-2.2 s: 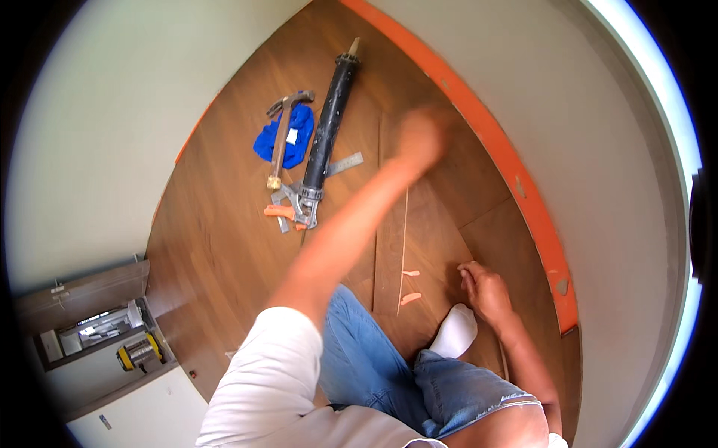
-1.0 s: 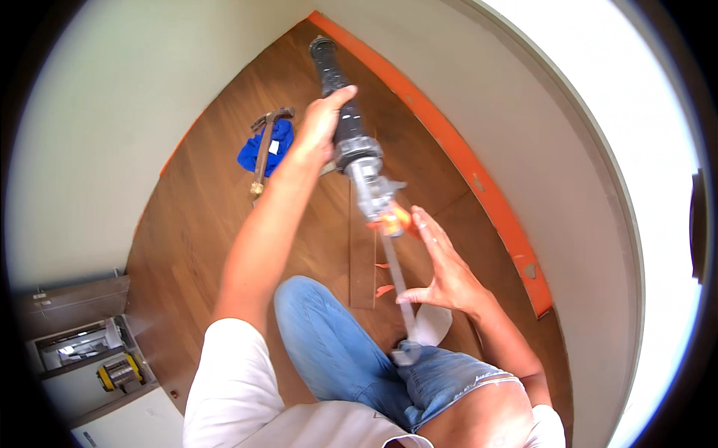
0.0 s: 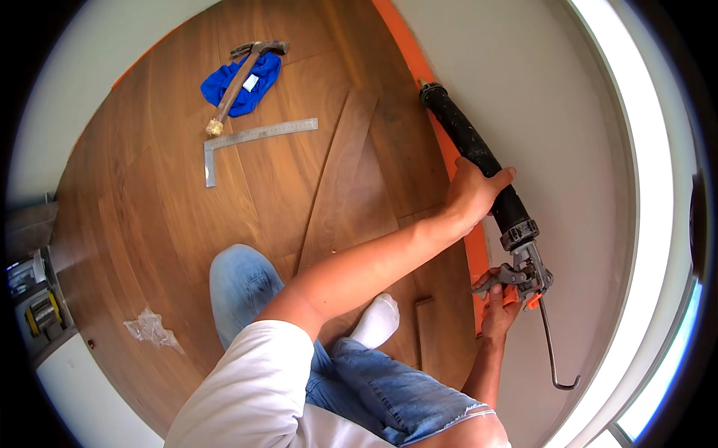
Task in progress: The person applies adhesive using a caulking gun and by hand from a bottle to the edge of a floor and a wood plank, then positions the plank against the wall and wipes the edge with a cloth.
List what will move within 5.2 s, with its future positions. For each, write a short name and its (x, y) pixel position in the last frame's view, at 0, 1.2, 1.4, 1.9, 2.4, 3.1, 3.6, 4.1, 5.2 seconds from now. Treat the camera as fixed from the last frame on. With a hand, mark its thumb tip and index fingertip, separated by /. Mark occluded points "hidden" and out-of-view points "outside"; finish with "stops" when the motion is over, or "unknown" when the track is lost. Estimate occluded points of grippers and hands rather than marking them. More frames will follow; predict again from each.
black caulking gun: (496, 188) (517, 270) (515, 307) (510, 316) (505, 321) (510, 327) (488, 330) (456, 367) (464, 394)
left hand: (510, 170)/(500, 176) (532, 256)/(523, 249) (529, 300)/(514, 288) (523, 311)/(517, 309) (519, 319)/(512, 317) (519, 321)/(514, 323) (493, 330)/(494, 326) (461, 367)/(465, 360) (475, 394)/(471, 400)
right hand: (493, 284)/(495, 271) (504, 365)/(519, 342) (495, 397)/(510, 374) (491, 401)/(502, 386) (489, 405)/(499, 391) (530, 424)/(513, 413) (493, 436)/(480, 388) (428, 434)/(433, 414) outside/(425, 447)

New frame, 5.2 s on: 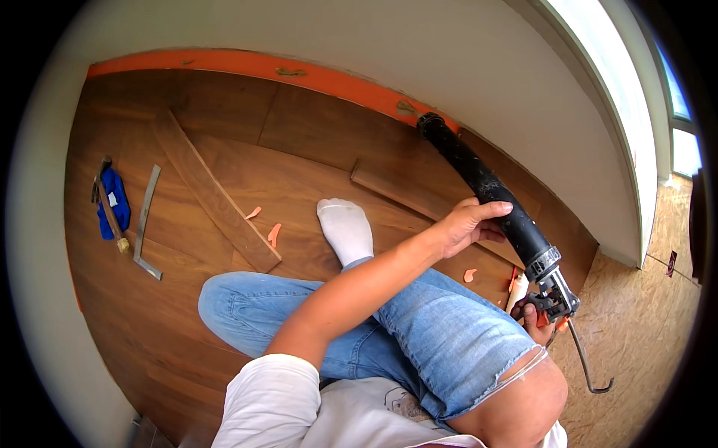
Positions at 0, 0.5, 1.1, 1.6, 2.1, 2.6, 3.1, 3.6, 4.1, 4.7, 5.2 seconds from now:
black caulking gun: (505, 213) (505, 212) (510, 207) (490, 192) (147, 228) (110, 384) (169, 363) (174, 347) (170, 334) (101, 262) (94, 163)
left hand: (507, 203)/(512, 213) (503, 204)/(511, 212) (509, 202)/(520, 208) (497, 202)/(504, 196) (110, 247)/(127, 214) (108, 372)/(97, 372) (182, 359)/(160, 369) (189, 342)/(166, 354) (187, 332)/(162, 341) (116, 280)/(84, 254) (102, 173)/(95, 141)
right hand: (525, 305)/(526, 299) (528, 310)/(530, 296) (551, 312)/(534, 288) (577, 302)/(542, 263) (367, 271)/(284, 259) (391, 222)/(385, 215) (461, 235)/(471, 213) (479, 235)/(485, 215) (488, 238)/(492, 217) (486, 246)/(493, 221) unknown

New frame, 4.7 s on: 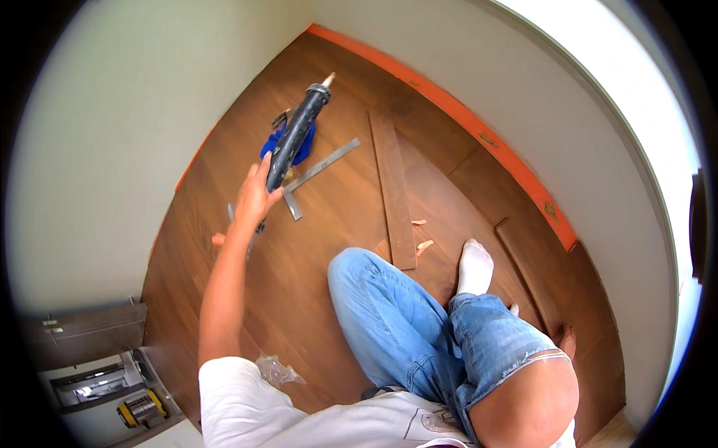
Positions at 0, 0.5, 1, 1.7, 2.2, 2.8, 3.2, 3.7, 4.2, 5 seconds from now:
black caulking gun: (278, 168) (323, 98) (330, 81) (313, 74) (254, 202) (255, 264) (264, 263) (265, 263) (265, 267) (262, 273)
long brown wood plank: (542, 300) (542, 300) (542, 300) (542, 300) (549, 286) (556, 268) (538, 240) (521, 217) (521, 230) (486, 212)
left hand: (279, 189)/(268, 151) (323, 113)/(325, 87) (327, 94)/(331, 77) (303, 92)/(304, 64) (261, 221)/(241, 195) (269, 279)/(244, 265) (278, 274)/(253, 262) (278, 273)/(253, 263) (277, 275)/(253, 267) (358, 86)/(357, 91)

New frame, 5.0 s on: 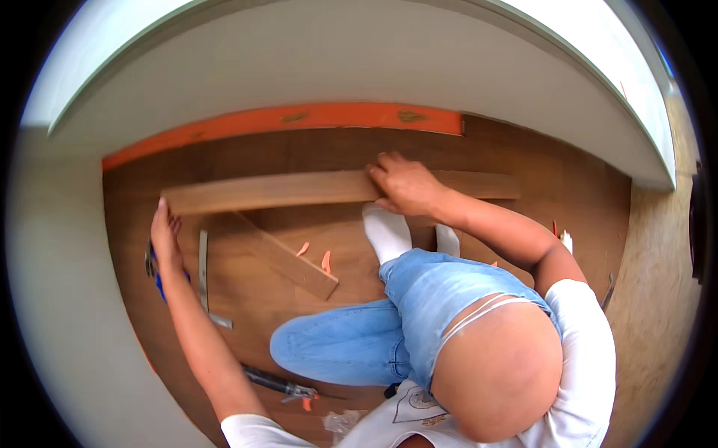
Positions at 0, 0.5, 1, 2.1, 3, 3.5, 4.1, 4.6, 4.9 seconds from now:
long brown wood plank: (348, 187) (352, 182) (341, 167) (320, 134) (317, 128) (321, 130) (314, 130) (311, 128) (304, 127)
left hand: (163, 203)/(168, 200) (168, 187)/(173, 182) (153, 172)/(153, 169) (153, 150)/(151, 149) (160, 151)/(157, 146) stops
right hand: (382, 199)/(375, 172) (486, 167)/(488, 158) (506, 167)/(506, 174) (467, 132)/(477, 136) (482, 125)/(475, 116) (489, 133)/(481, 120) (476, 133)/(479, 122) (467, 130)/(465, 117) (466, 124)/(462, 110)

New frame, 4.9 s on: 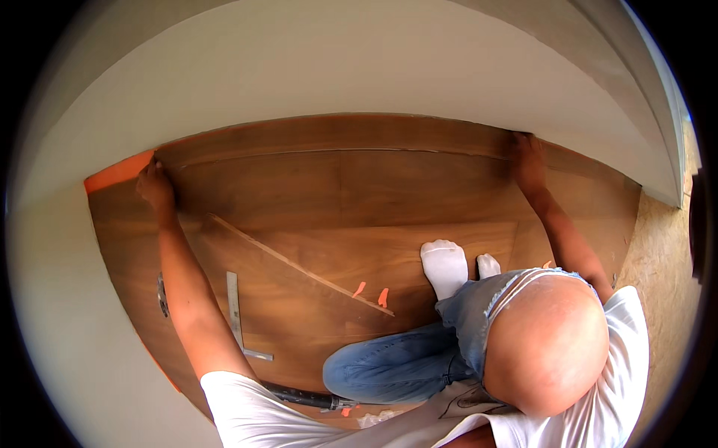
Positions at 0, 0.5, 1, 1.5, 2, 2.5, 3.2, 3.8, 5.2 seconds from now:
long brown wood plank: (342, 132) (344, 130) (323, 132) (341, 130) (373, 132) (378, 134) (341, 131) (295, 132) (286, 134)
left hand: (159, 162)/(153, 154) (299, 132)/(296, 115) (303, 128)/(301, 118) (305, 130)/(304, 115) (441, 142)/(440, 123) (435, 132)/(431, 120) (326, 133)/(327, 114) (264, 123)/(261, 122) (187, 149)/(183, 134)
right hand: (522, 148)/(518, 132) (519, 151)/(517, 133) (471, 141)/(469, 122) (470, 139)/(469, 121) (474, 150)/(478, 129) (470, 141)/(473, 126) (425, 153)/(417, 130) (364, 130)/(352, 109) (375, 137)/(362, 115)

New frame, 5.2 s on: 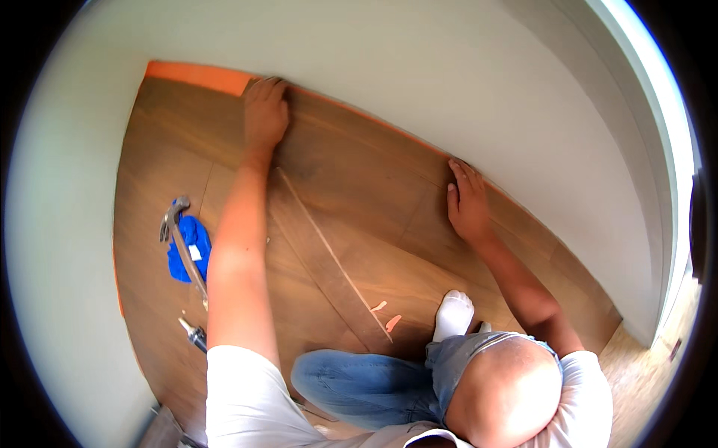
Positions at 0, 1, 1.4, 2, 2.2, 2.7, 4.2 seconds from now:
long brown wood plank: (387, 143) (422, 170) (433, 173) (454, 172) stops
red pencil: (551, 346) (551, 346) (551, 346) (551, 346) (551, 346) hidden (455, 289)
left hand: (279, 99)/(284, 83) (466, 187)/(469, 174) (463, 187)/(468, 172) (402, 294)/(400, 292) (319, 324)/(315, 319) (322, 352)/(317, 343) (291, 356)/(287, 359)
right hand: (453, 186)/(453, 163) (498, 211)/(504, 199) (507, 227)/(510, 214) (495, 272)/(494, 266) (523, 296)/(526, 290) (547, 326)/(548, 323) (466, 259)/(467, 248)

